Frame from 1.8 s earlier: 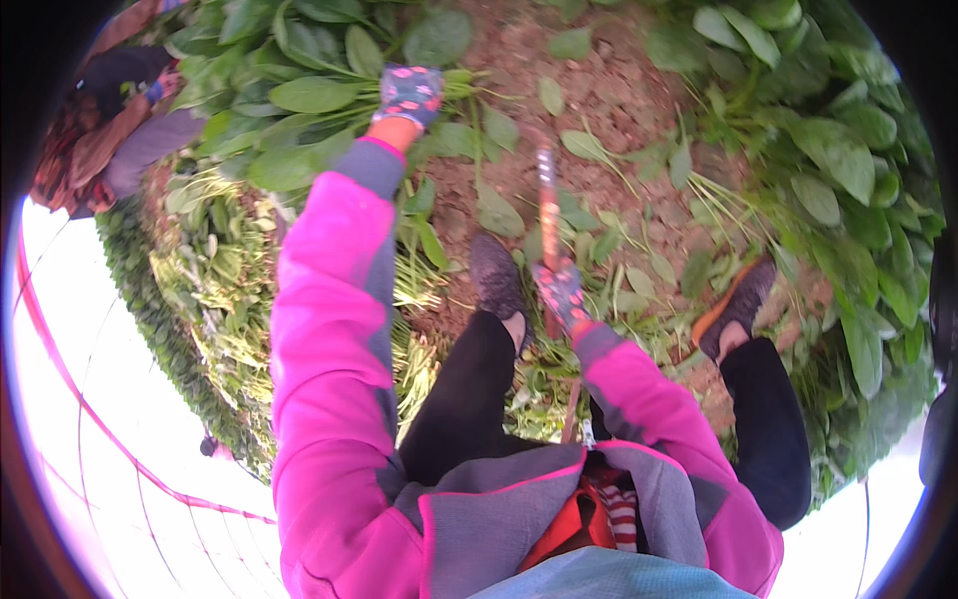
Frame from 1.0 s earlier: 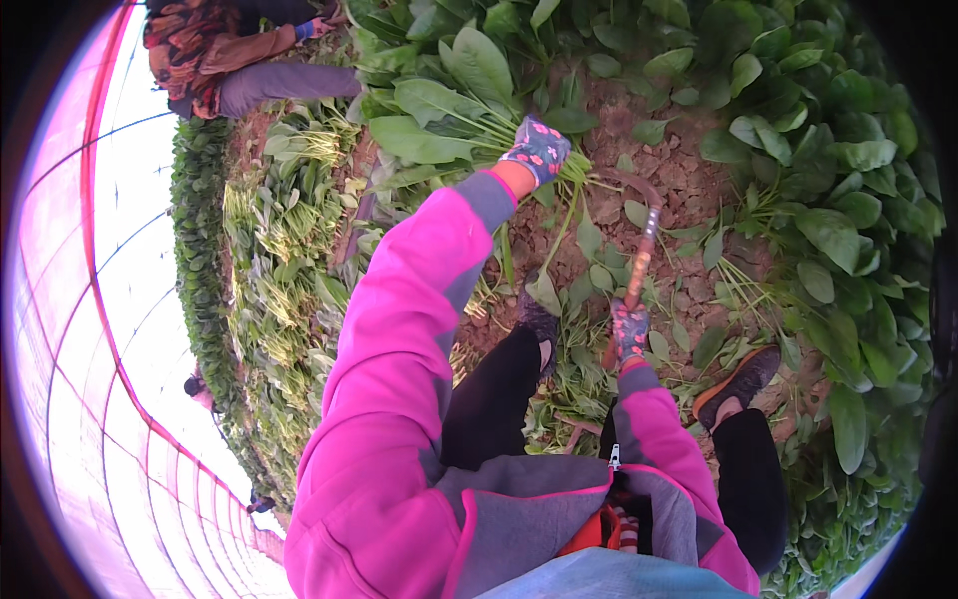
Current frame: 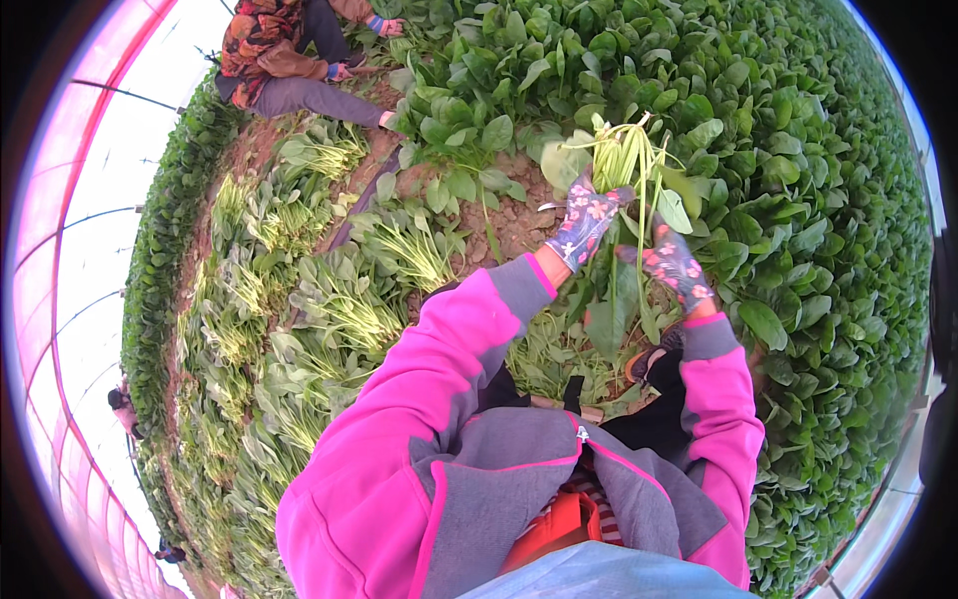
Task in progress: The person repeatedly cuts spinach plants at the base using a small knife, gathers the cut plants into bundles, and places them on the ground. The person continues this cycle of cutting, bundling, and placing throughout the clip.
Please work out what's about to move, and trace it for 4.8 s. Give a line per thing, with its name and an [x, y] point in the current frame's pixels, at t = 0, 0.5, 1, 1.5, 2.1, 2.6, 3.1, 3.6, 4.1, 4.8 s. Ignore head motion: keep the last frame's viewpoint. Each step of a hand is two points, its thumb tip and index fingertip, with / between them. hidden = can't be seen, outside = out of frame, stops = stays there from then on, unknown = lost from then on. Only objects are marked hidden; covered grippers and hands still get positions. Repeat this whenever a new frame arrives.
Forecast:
bunch of spinach: [621, 187] [649, 200] [679, 216] [685, 214] [682, 236] [680, 238] [678, 242] [677, 242] [681, 239] [686, 246]
left hand: [631, 191]/[617, 167] [653, 210]/[642, 181] [640, 214]/[629, 172] [628, 210]/[641, 185] [622, 196]/[624, 182] [624, 202]/[619, 195] [616, 199]/[612, 184] [615, 209]/[617, 200] [624, 213]/[627, 188] [635, 216]/[650, 199]
right hand: [629, 246]/[636, 208] [623, 243]/[636, 205] [673, 226]/[659, 209] [681, 241]/[682, 213] [688, 264]/[675, 218] [691, 265]/[681, 222] [694, 269]/[685, 232] [693, 268]/[682, 231] [698, 268]/[689, 230] [694, 259]/[689, 235]

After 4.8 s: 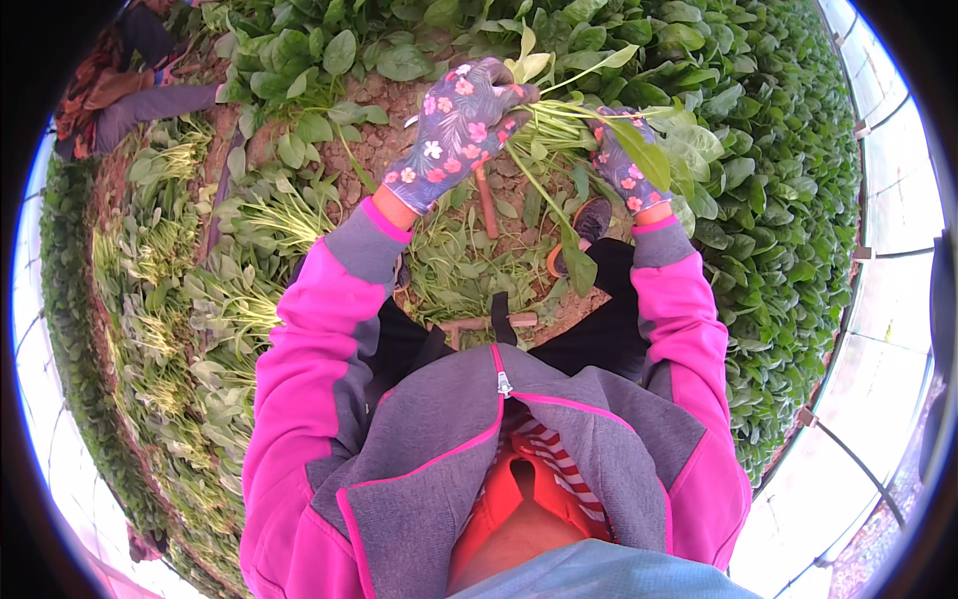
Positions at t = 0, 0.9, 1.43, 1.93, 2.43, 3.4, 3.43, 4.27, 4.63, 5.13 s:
bunch of spinach: [584, 127] [598, 118] [599, 121] [648, 109] [630, 107] [628, 117] [626, 118] [617, 127] [586, 150] [584, 155]
left hand: [518, 107]/[533, 84] [514, 87]/[528, 64] [526, 120]/[543, 109] [453, 111]/[457, 96] [537, 109]/[534, 91] [514, 121]/[527, 107] [516, 112]/[529, 96] [498, 167]/[509, 149] [518, 100]/[517, 85] [522, 116]/[526, 113]
right hand: [596, 139]/[585, 115] [604, 150]/[596, 109] [613, 150]/[601, 113] [639, 144]/[638, 113] [625, 145]/[602, 110] [617, 153]/[608, 125] [615, 153]/[607, 127] [627, 152]/[614, 127] [605, 170]/[591, 133] [597, 178]/[585, 139]

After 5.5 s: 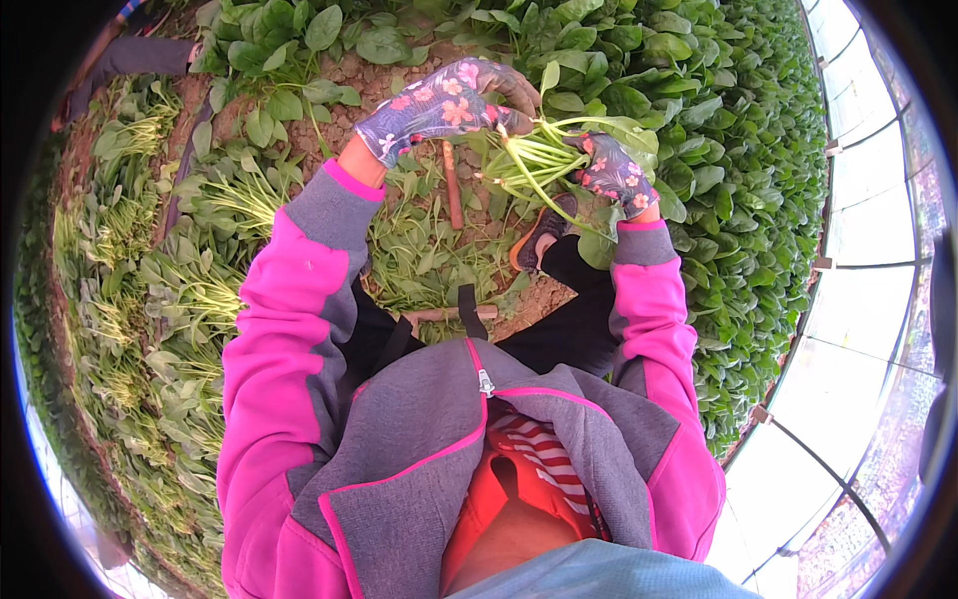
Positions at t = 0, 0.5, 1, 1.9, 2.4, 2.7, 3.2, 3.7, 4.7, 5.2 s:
bunch of spinach: [560, 156] [556, 156] [557, 157] [533, 99] [494, 95] [498, 89] [515, 100] [355, 98] [390, 149] [369, 145]
left hand: [522, 130]/[537, 112] [520, 119]/[518, 111] [464, 20]/outside [564, 79]/outside [515, 56]/outside [512, 64]/outside [516, 83]/[508, 8] [394, 29]/outside [425, 106]/[415, 38] [416, 93]/[393, 25]
right hand: [573, 173]/[560, 140] [573, 174]/[564, 139] [576, 172]/[564, 139] [521, 123]/[518, 116] [556, 144]/[534, 108] [597, 79]/[590, 60] [573, 73]/[559, 53] [614, 77]/[616, 52] [479, 82]/[433, 58] [475, 100]/[490, 103]

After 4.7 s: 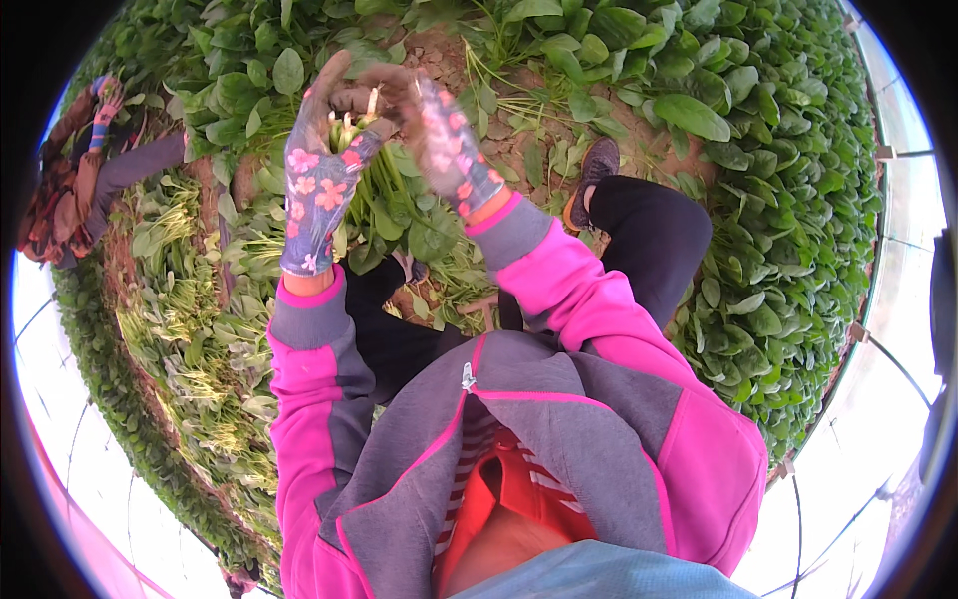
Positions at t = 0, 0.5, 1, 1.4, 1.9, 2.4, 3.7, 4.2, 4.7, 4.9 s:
sickle with wooden handle: [463, 205] [463, 205] [463, 205] [463, 205] [463, 205] [463, 205] [463, 205] [410, 128] [352, 108] [366, 87]
bunch of spinach: [382, 168] [373, 138] [369, 142] [384, 147] [367, 158] [396, 113] [226, 268] [308, 241] stops
left hand: [382, 122]/[341, 64] [364, 117]/[312, 64] [355, 107]/[316, 58] [382, 96]/[336, 38] [369, 105]/[337, 48] [425, 114]/[313, 12] [272, 230]/[271, 220] [333, 257]/[324, 223] [330, 223]/[324, 197] [352, 137]/[352, 116]
right hand: [436, 70]/[382, 66] [472, 74]/[489, 71] [411, 104]/[394, 98] [401, 116]/[398, 92] [395, 153]/[438, 67] [385, 153]/[391, 106] [504, 155]/[509, 150] [511, 173]/[524, 161] [464, 174]/[466, 176] [458, 168]/[463, 170]

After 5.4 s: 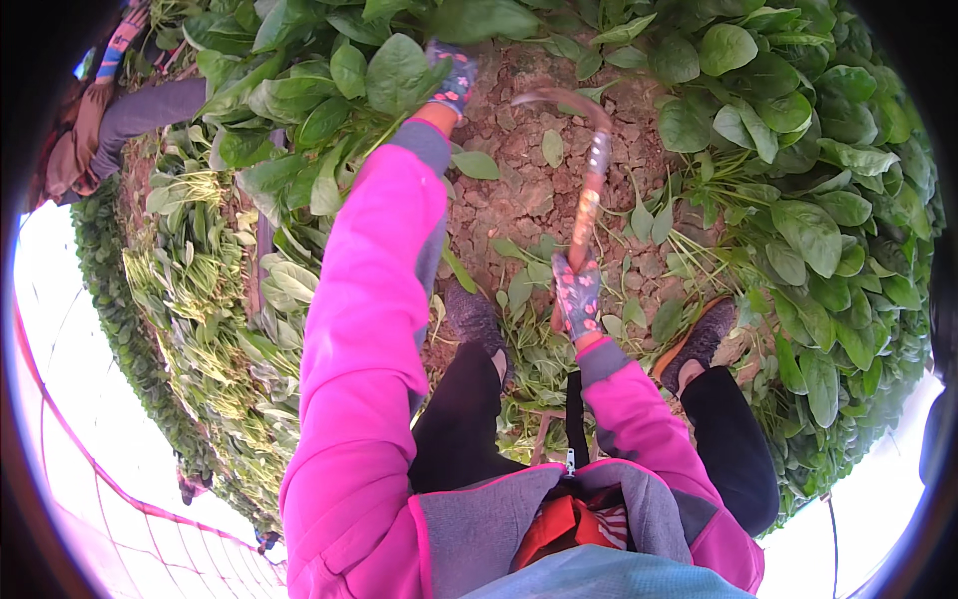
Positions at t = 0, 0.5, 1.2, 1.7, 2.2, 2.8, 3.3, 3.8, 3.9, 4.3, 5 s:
sickle with wooden handle: [590, 192] [522, 132] [510, 163] [501, 171] [522, 198] [460, 255] [600, 222] [639, 441] [640, 545] stops
bunch of spinach: [367, 102] [310, 110] [324, 125] [331, 135] [316, 143] [307, 171] [311, 173] [649, 307] [734, 378] [791, 481] [762, 508]
left hand: [472, 74]/[477, 59] [370, 79]/[381, 63] [401, 114]/[391, 114] [398, 124]/[391, 119] [387, 132]/[381, 124] [377, 156]/[365, 144] [352, 171]/[352, 158] [638, 398]/[708, 283] [730, 464]/[790, 394] [754, 501]/[801, 499] [708, 557]/[749, 584]
right hand: [556, 257]/[562, 254] [496, 186]/[505, 192] [488, 228]/[496, 229] [493, 229]/[495, 234] [517, 248]/[507, 267] [486, 281]/[478, 281] [578, 278]/[591, 273] [634, 312]/[621, 256] [736, 351]/[723, 300] [806, 465]/[810, 434] [802, 460]/[784, 430]

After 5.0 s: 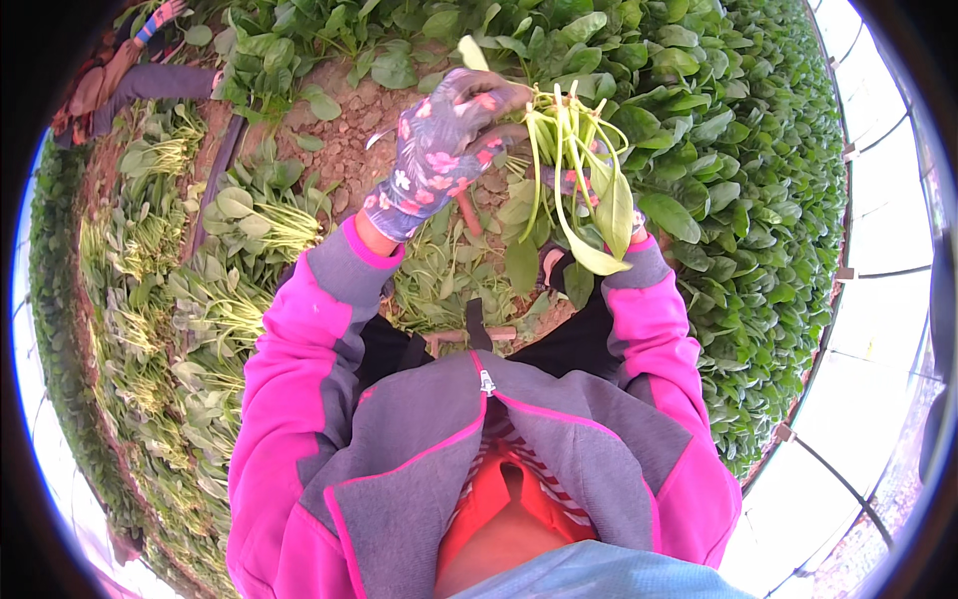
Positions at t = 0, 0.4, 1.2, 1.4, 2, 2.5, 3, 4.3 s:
bunch of spinach: [569, 157] [575, 161] [570, 156] [589, 149] [577, 157] [580, 156] [561, 156] [570, 158]
left hand: [494, 121]/[523, 94] [474, 110]/[484, 93] [513, 129]/[510, 120] [472, 182]/[484, 173] [525, 134]/[532, 114] [546, 137]/[528, 110] [505, 91]/[500, 82] [465, 107]/[466, 97]
right hand: [589, 136]/[546, 114] [594, 134]/[577, 123] [581, 162]/[574, 136] [608, 144]/[599, 123] [582, 155]/[582, 121] [578, 162]/[574, 135] [576, 168]/[571, 132] [579, 175]/[574, 133]

